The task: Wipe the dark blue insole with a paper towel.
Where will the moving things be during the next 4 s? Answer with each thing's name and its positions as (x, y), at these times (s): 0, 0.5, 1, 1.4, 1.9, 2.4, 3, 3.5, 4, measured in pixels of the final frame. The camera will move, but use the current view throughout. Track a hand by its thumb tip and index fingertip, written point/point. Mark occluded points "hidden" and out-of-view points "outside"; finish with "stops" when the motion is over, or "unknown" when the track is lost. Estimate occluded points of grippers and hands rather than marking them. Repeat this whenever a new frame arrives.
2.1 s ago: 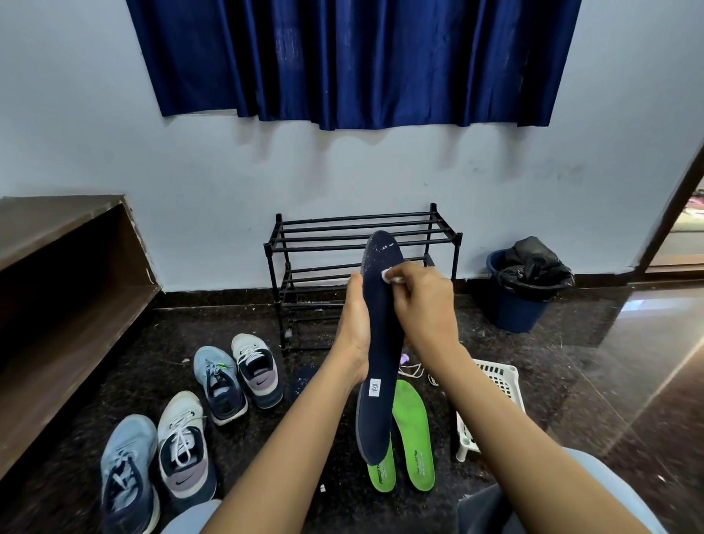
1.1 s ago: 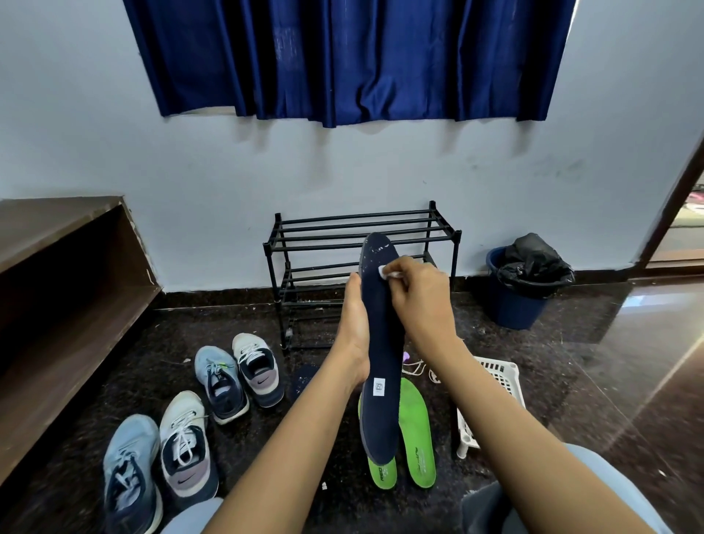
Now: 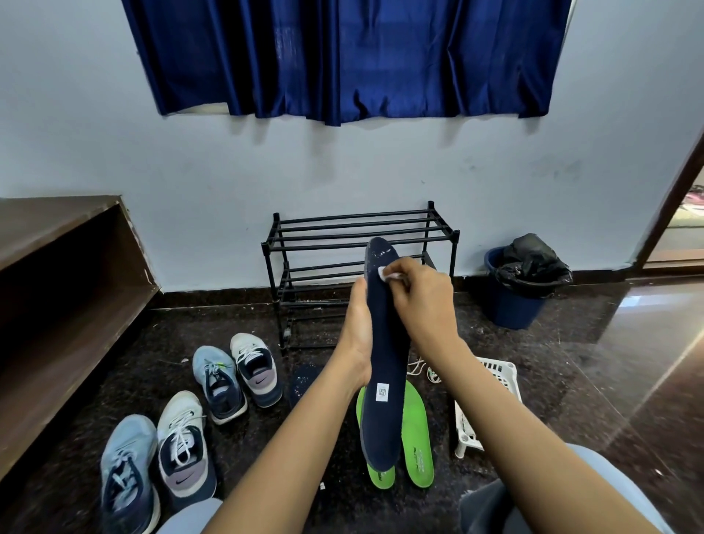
crumpled white paper towel: (386, 274) (375, 277) (363, 288) (366, 290) (373, 281) (379, 276) (382, 278) (378, 282) (370, 289)
left hand: (368, 277)/(408, 295) (360, 274)/(404, 290) (357, 276)/(390, 292) (360, 277)/(384, 298) (365, 275)/(388, 298) (368, 275)/(392, 300) (373, 279)/(396, 304) (369, 277)/(390, 303) (357, 270)/(391, 293)
right hand: (395, 278)/(385, 273) (385, 280)/(377, 276) (374, 293)/(364, 287) (378, 297)/(367, 289) (384, 288)/(374, 281) (391, 283)/(380, 275) (400, 284)/(385, 276) (395, 289)/(379, 281) (389, 293)/(371, 286)

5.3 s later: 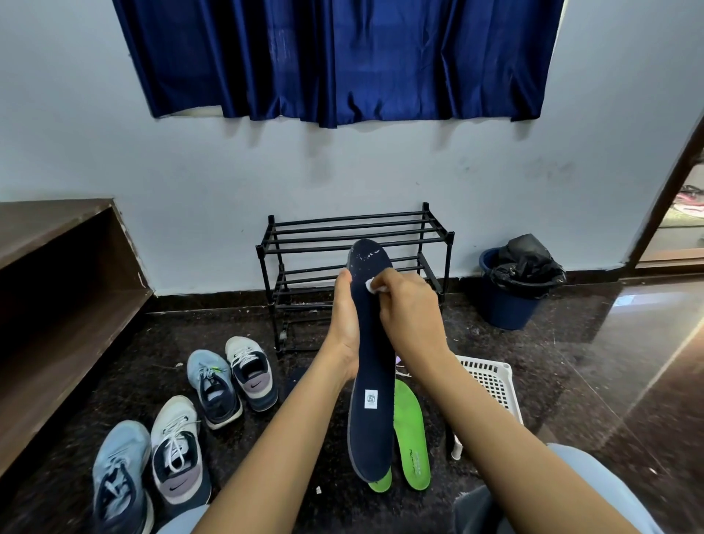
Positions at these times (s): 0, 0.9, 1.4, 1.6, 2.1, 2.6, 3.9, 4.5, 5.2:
crumpled white paper towel: (372, 285) (371, 283) (367, 291) (391, 274) (389, 274) (380, 281) (371, 286) (362, 291) (374, 275)
left hand: (350, 270)/(395, 289) (353, 272)/(395, 290) (349, 273)/(394, 288) (361, 267)/(402, 289) (354, 272)/(402, 295) (354, 273)/(399, 293) (354, 278)/(398, 297) (352, 279)/(395, 297) (362, 280)/(402, 296)
right hand: (389, 292)/(374, 284) (385, 290)/(371, 283) (381, 295)/(366, 288) (403, 279)/(389, 271) (402, 278)/(387, 271) (392, 285)/(378, 279) (381, 292)/(368, 283) (373, 300)/(360, 289) (379, 282)/(370, 272)

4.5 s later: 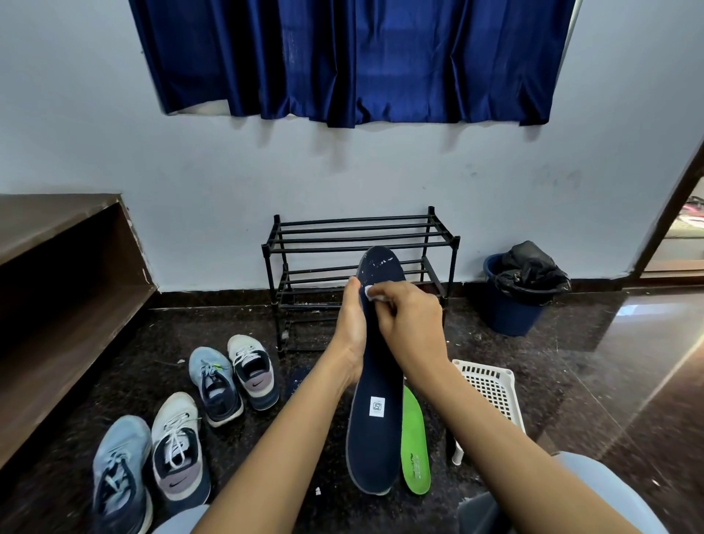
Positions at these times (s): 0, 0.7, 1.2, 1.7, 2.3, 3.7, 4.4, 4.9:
dark blue insole: (381, 364) (385, 368) (386, 370) (383, 370) (386, 373) (382, 374) (387, 376) (391, 377)
crumpled white paper towel: (371, 292) (383, 276) (384, 275) (378, 282) (386, 273) (382, 275) (391, 271) (399, 266)
left hand: (360, 280)/(403, 299) (370, 281)/(410, 299) (375, 283)/(413, 306) (374, 284)/(409, 308) (378, 287)/(412, 310) (379, 283)/(411, 305) (391, 286)/(414, 293) (391, 289)/(417, 287)
right hand: (381, 301)/(368, 290) (388, 283)/(379, 273) (390, 282)/(380, 272) (386, 287)/(374, 279) (397, 280)/(385, 272) (391, 282)/(381, 273) (404, 274)/(394, 266) (410, 273)/(400, 264)

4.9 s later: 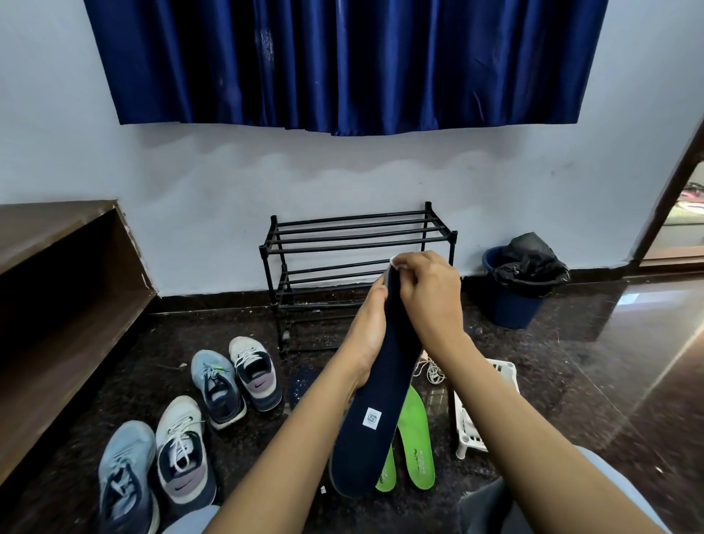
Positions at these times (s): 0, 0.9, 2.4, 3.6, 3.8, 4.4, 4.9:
dark blue insole: (389, 374) (376, 368) (381, 369) (385, 376) (386, 379) (384, 378) (392, 381)
crumpled white paper towel: (394, 263) (371, 283) (370, 287) (392, 275) (396, 274) (383, 283) (419, 263)
left hand: (386, 286)/(413, 284) (366, 280)/(394, 294) (370, 282)/(395, 301) (380, 285)/(407, 310) (383, 288)/(408, 315) (379, 289)/(404, 314) (388, 293)/(409, 310)
right hand: (406, 270)/(395, 261) (383, 290)/(370, 283) (384, 294)/(368, 287) (401, 280)/(388, 273) (404, 281)/(391, 273) (393, 287)/(380, 280) (426, 265)/(414, 258)

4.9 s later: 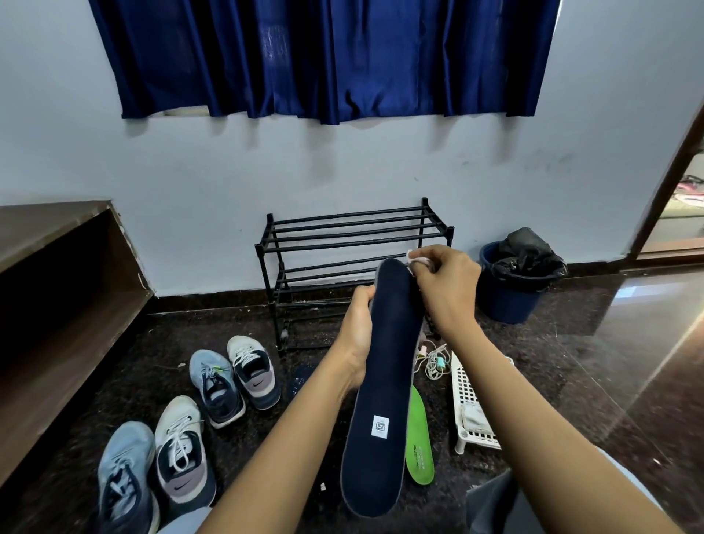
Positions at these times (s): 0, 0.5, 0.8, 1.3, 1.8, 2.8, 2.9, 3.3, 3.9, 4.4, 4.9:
dark blue insole: (388, 378) (385, 376) (378, 375) (379, 374) (376, 375) (377, 380) (379, 378) (380, 377) (388, 367) (356, 338) (335, 376)
crumpled white paper towel: (415, 260) (395, 264) (371, 287) (374, 288) (372, 289) (369, 295) (374, 290) (368, 293) (426, 265) (406, 293) (389, 353)
left hand: (383, 290)/(404, 306) (378, 285)/(402, 305) (369, 285)/(396, 307) (370, 285)/(397, 308) (369, 287)/(395, 310) (366, 291)/(391, 315) (368, 293)/(392, 316) (365, 292)/(392, 315) (371, 291)/(390, 306) (322, 281)/(351, 289) (307, 333)/(325, 342)
right hand: (421, 261)/(409, 255) (402, 268)/(390, 262) (379, 290)/(366, 284) (382, 291)/(369, 285) (381, 292)/(368, 286) (378, 298)/(364, 294) (384, 292)/(369, 287) (379, 294)/(365, 289) (420, 272)/(422, 260) (408, 302)/(410, 296) (388, 358)/(386, 353)

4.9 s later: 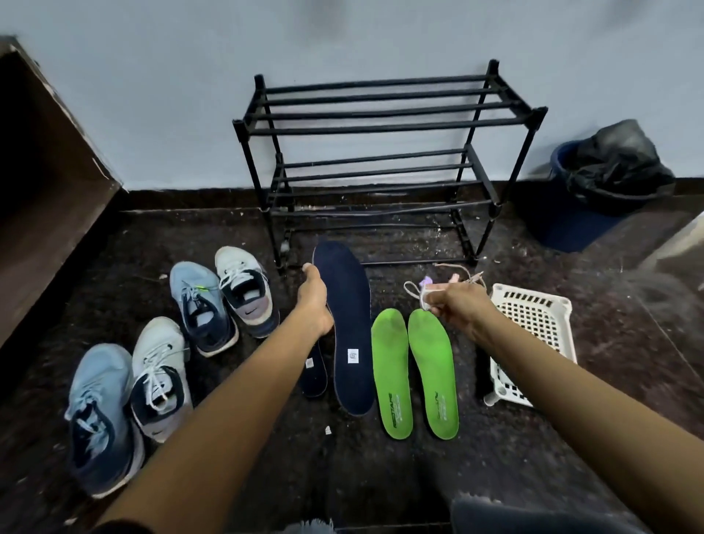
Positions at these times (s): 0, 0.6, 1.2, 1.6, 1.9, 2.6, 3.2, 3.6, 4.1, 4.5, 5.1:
dark blue insole: (350, 325) (345, 362) (348, 371) stops
crumpled white paper towel: (425, 296) (399, 339) (406, 345) (406, 348) (406, 339) (495, 289) (593, 229) (635, 180) hidden hidden hidden
dark blue insole with white specks: (312, 366) (312, 366) (319, 309) (320, 313) (317, 299) (694, 176) (700, 188) (682, 172) (687, 168) outside (701, 255)
left hand: (311, 261)/(337, 274) (321, 319)/(330, 323) (297, 341)/(289, 336) (309, 357)/(295, 351) (296, 332)/(301, 324) (409, 256)/(413, 242) (522, 255)/(529, 246) (547, 241)/(554, 231) (545, 241)/(550, 231) (544, 248)/(550, 238) (511, 290)/(517, 280)
right hand: (424, 303)/(421, 295) (395, 344)/(396, 338) (403, 347)/(404, 339) (406, 349)/(406, 340) (407, 341)/(402, 335) (496, 293)/(494, 280) (590, 238)/(597, 230) (633, 187)/(647, 182) (640, 186)/(652, 185) (618, 201)/(615, 202) (537, 357)/(533, 357)

